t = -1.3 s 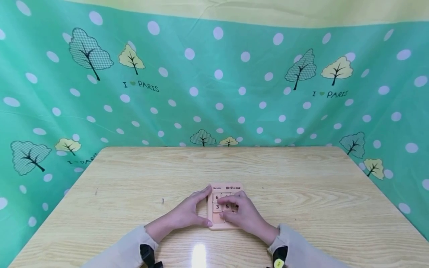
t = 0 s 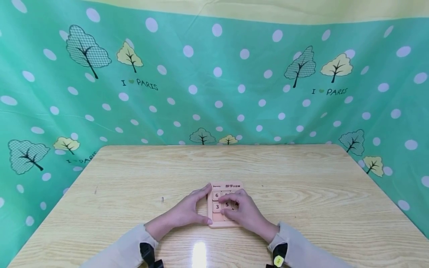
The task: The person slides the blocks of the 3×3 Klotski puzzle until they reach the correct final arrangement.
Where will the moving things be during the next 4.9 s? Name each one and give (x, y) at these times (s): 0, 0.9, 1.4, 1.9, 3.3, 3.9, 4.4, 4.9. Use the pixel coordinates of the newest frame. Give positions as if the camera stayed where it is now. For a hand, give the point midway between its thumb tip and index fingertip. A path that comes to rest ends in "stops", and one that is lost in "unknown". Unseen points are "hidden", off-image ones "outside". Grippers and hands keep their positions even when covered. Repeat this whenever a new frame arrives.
wooden number 3 tile: (217, 207) (218, 215) stops
wooden number 6 tile: (217, 195) (217, 195) (217, 195) (217, 195) (217, 199) (217, 205) stops
right hand: (217, 208) (218, 215) (218, 210) (219, 199) (217, 200) (217, 207) (223, 200) (227, 196)

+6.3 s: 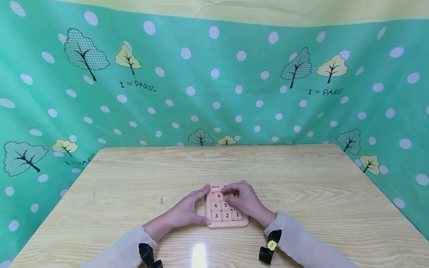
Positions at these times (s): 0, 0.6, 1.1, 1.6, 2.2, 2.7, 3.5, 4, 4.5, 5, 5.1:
wooden number 7 tile: (234, 195) (234, 195) (234, 195) (234, 196) (230, 195) (224, 196) stops
wooden number 4 tile: (235, 205) (235, 205) (235, 205) (235, 205) (235, 205) (235, 205) (235, 205) (235, 204) (234, 199) (234, 195) (234, 195)
right hand: (220, 197) (218, 197) (233, 197) (236, 197) (232, 197) (227, 197) (235, 205) (235, 204) (234, 200) stops

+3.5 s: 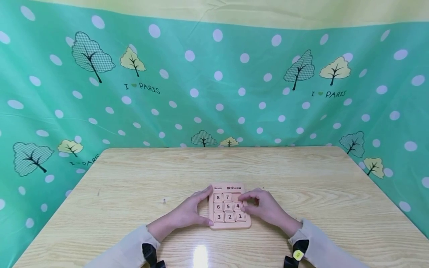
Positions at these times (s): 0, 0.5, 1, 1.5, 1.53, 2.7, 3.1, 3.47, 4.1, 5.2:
wooden number 4 tile: (238, 206) (238, 205) (237, 200) (237, 196) stops
wooden number 1 tile: (240, 216) (240, 216) (240, 216) (240, 216) (240, 216) (240, 216) (240, 215) (240, 213) (238, 206) hidden
right hand: (238, 206) (237, 206) (236, 202) (236, 198) (236, 198) (239, 212) (239, 216) (238, 214) (237, 206) (229, 214)

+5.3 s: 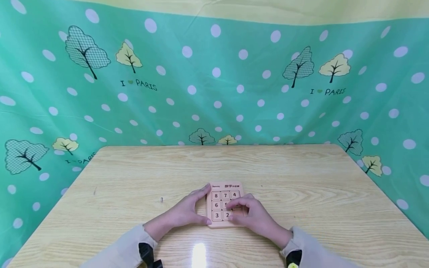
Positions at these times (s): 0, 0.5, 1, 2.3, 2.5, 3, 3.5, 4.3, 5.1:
wooden number 2 tile: (227, 215) (227, 215) (230, 215) (238, 215) stops
right hand: (225, 215) (219, 218) (222, 218) (225, 217) (219, 217) (211, 218) (210, 219) (218, 218) (220, 212)

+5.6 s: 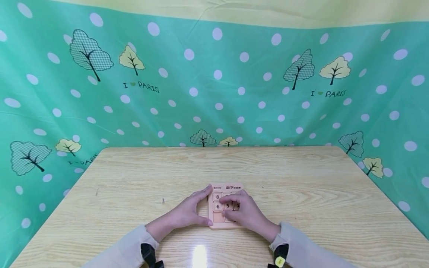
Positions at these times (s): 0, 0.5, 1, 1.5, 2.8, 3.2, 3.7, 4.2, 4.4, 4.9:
wooden number 6 tile: (218, 206) (218, 210) (218, 216) stops
wooden number 8 tile: (217, 197) (217, 197) (217, 197) (217, 197) (218, 197) (218, 200) (218, 207) stops
right hand: (218, 209) (219, 212) (219, 219) (220, 211) (218, 197) (218, 201) (218, 208) (220, 203) (223, 200) (227, 197)

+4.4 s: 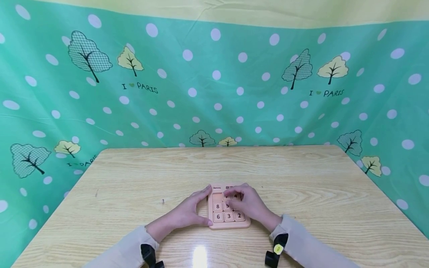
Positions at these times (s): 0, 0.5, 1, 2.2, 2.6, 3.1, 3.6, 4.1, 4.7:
wooden number 7 tile: (227, 196) (227, 196) (226, 197) (220, 197) stops
right hand: (223, 200) (227, 197) (227, 197) (221, 197) (218, 197) (224, 197) (236, 197) (238, 197) (232, 198)

